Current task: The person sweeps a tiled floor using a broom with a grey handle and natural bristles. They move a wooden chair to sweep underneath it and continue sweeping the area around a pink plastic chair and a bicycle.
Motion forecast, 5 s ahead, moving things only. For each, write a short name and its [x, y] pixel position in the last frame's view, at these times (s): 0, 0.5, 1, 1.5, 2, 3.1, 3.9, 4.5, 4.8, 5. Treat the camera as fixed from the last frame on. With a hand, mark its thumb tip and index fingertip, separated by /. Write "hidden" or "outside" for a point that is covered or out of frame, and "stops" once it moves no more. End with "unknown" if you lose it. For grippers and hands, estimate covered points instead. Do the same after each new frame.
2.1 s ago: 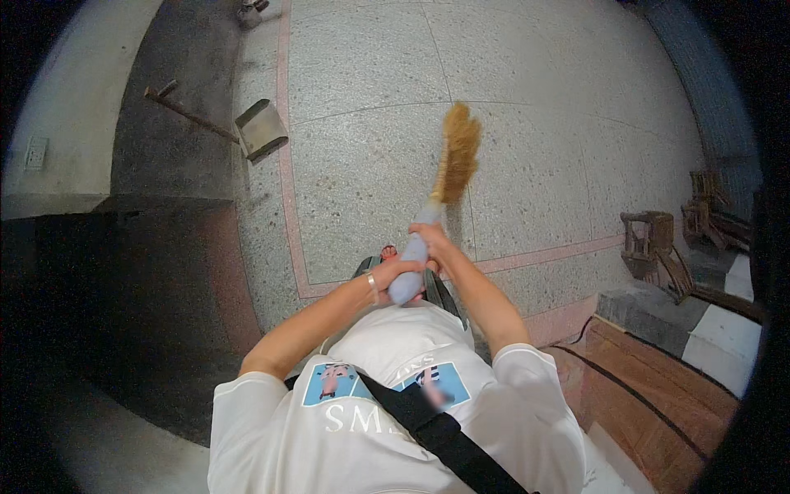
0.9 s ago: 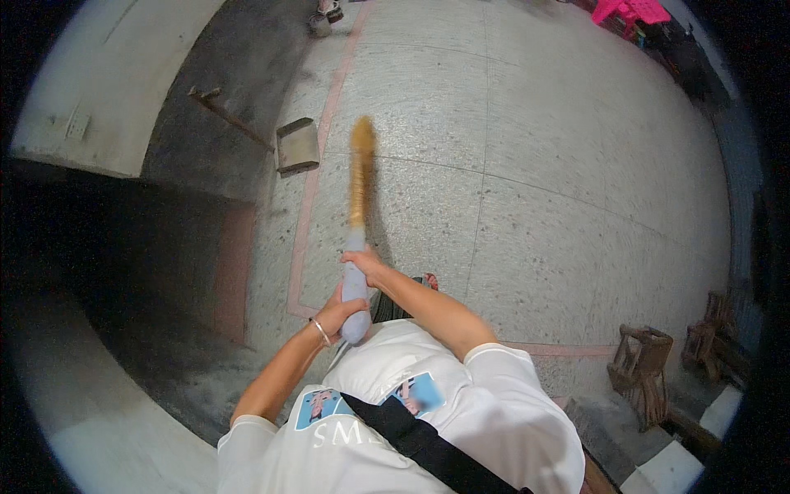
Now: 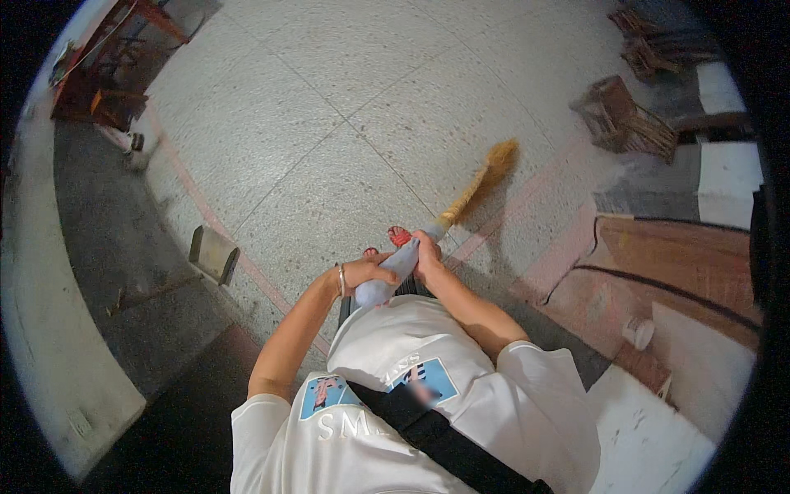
straw broom with grey handle: [446, 221] [385, 204] [522, 220] [555, 231] [582, 176] [577, 74] [583, 30] [595, 38] outside [589, 8]
left hand: [398, 283]/[404, 258] [361, 299]/[347, 259] [475, 266]/[471, 249] [530, 233]/[521, 237] [564, 199]/[554, 192] [572, 85]/[566, 92] [606, 51]/[590, 48] [595, 28]/[589, 34] [586, 8]/[575, 8] [596, 13]/[586, 14]
right hand: [413, 233]/[410, 234] [357, 228]/[362, 225] [485, 222]/[484, 223] [515, 223]/[512, 224] [552, 175]/[552, 179] [548, 81]/[550, 87] [568, 40]/[563, 42] [571, 33]/[570, 45] [563, 3]/[559, 8] [577, 11]/[576, 18]

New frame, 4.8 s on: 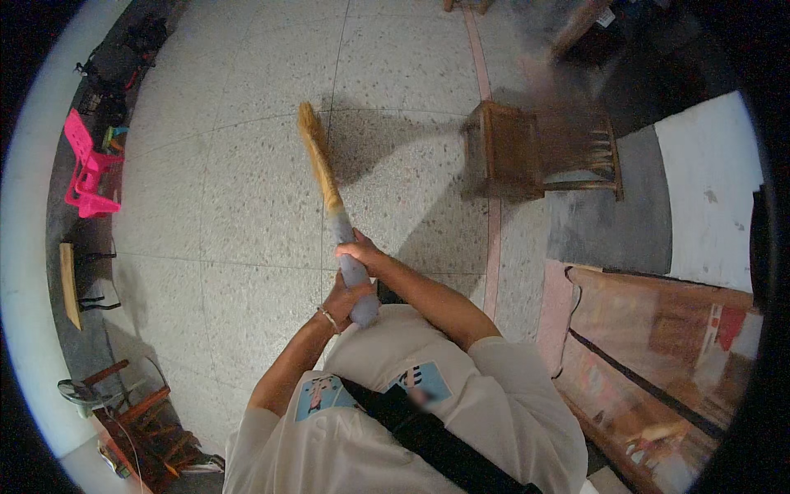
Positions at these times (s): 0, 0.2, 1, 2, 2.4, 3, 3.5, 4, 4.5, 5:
straw broom with grey handle: [334, 207] [367, 185] [408, 100] [469, 54] [510, 57] [378, 18] outside outside outside outside
left hand: [370, 287]/[358, 267] [387, 272]/[377, 246] [449, 154]/[427, 144] [488, 93]/[472, 89] [495, 60]/[495, 68] [408, 27]/[397, 38] outside/[468, 9] [507, 5]/[508, 6] outside/[490, 5] outside
right hand: [339, 252]/[342, 234] [362, 230]/[371, 214] [408, 139]/[408, 133] [458, 86]/[458, 85] [486, 73]/[486, 80] [379, 42]/[377, 47] [457, 16]/[460, 24] [494, 8]/[494, 15] [480, 8]/[476, 12] outside

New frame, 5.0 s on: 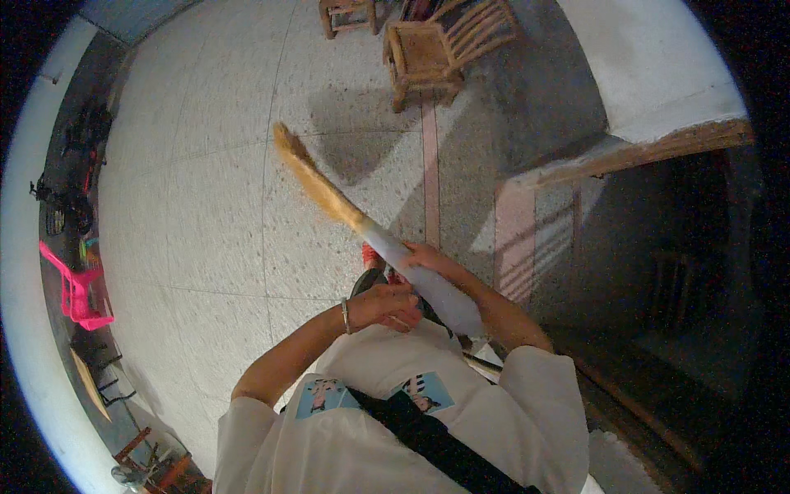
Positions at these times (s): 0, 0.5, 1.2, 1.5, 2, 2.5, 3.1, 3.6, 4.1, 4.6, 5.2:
straw broom with grey handle: [363, 225] [468, 241] [502, 179] [510, 139] [499, 101] [491, 77] [491, 57] [499, 39] [482, 19] [454, 8] [399, 13]
wooden chair with slatted back: [439, 53] [439, 53] [439, 53] [439, 53] [439, 53] [433, 60] [409, 49] [360, 47] [349, 58] stops
left hand: [412, 296]/[420, 293] [399, 191]/[412, 181] outside outside [491, 41]/[488, 38] [500, 40]/[492, 35] [465, 15]/[459, 19] outside [357, 1]/[354, 3] [358, 17]/[353, 19] [357, 28]/[353, 29]
right hand: [403, 267]/[397, 255] [473, 324]/[481, 319] [511, 233]/[512, 222] [514, 185]/[515, 178] [509, 138]/[511, 141] [495, 99]/[498, 110] [507, 80]/[508, 84] [520, 54]/[518, 62] [497, 31]/[497, 35] [454, 18]/[457, 19] [427, 20]/[423, 20]

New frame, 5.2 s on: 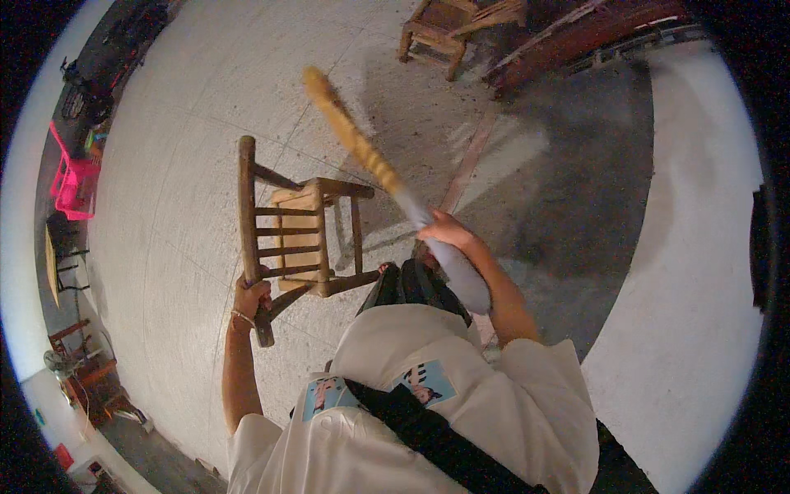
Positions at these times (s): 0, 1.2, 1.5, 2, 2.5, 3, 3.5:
straw broom with grey handle: [395, 188] [435, 399] [395, 421] [365, 437] [343, 432] [262, 379] [184, 332]
wooden chair with slatted back: [294, 237] [307, 227] [337, 210] [385, 224] [378, 236] [393, 228] [393, 228]
left hand: [266, 285]/[265, 273] [286, 265]/[283, 260] [354, 273]/[344, 253] [443, 313]/[437, 289] [408, 349]/[410, 337] [272, 428]/[276, 428] [175, 387]/[191, 390]
right hand: [422, 234]/[425, 213] [427, 459]/[444, 437] [394, 479]/[413, 459] outside/[395, 478] outside/[388, 491] [304, 468]/[313, 442] [206, 343]/[216, 339]

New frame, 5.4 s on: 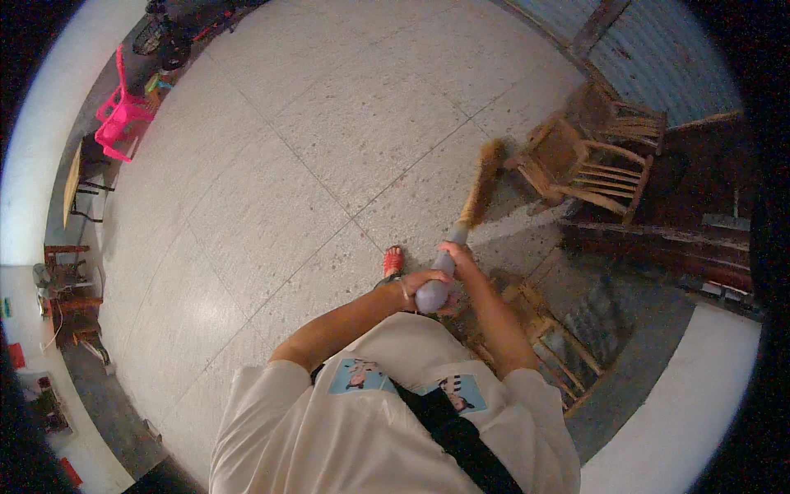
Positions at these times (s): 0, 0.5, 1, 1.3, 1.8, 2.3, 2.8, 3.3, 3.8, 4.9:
straw broom with grey handle: [464, 226] [365, 152] [501, 126] [480, 99] [505, 65] [505, 65] [495, 23] [536, 55] [546, 20] [580, 58]
left hand: [448, 279]/[453, 287] [392, 216]/[396, 223] [482, 152]/[481, 165] [482, 122]/[483, 134] [516, 102]/[512, 112] [495, 64]/[494, 75] [500, 36]/[499, 45] [536, 40]/[535, 48] [557, 31]/[553, 38] [569, 26]/[567, 38]
right hand: [440, 244]/[441, 246] [360, 190]/[362, 185] [475, 143]/[477, 154] [454, 123]/[455, 126] [492, 86]/[490, 90] [479, 84]/[475, 86] [483, 40]/[483, 45] [513, 71]/[512, 75] [538, 33]/[536, 37] [574, 57]/[573, 61]

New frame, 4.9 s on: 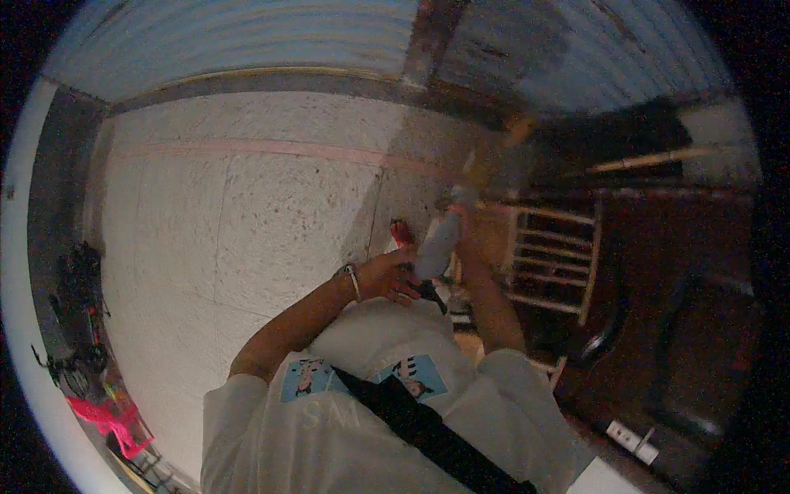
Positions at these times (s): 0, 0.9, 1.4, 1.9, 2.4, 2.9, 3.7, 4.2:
straw broom with grey handle: [464, 191] [343, 190] [317, 209] [299, 315] [270, 370] [255, 224] [196, 301] [199, 264]
left hand: [415, 255]/[421, 260] [377, 280]/[371, 269] [389, 241]/[404, 237] [346, 362]/[356, 352] [343, 390]/[348, 379] [273, 272]/[286, 270] [230, 320]/[244, 313] [207, 313]/[220, 304]
right hand: [452, 210]/[451, 212] [343, 235]/[350, 226] [346, 224]/[349, 214] [330, 334]/[329, 320] [311, 366]/[307, 353] [266, 240]/[276, 234] [233, 307]/[236, 291] [228, 282]/[234, 274]

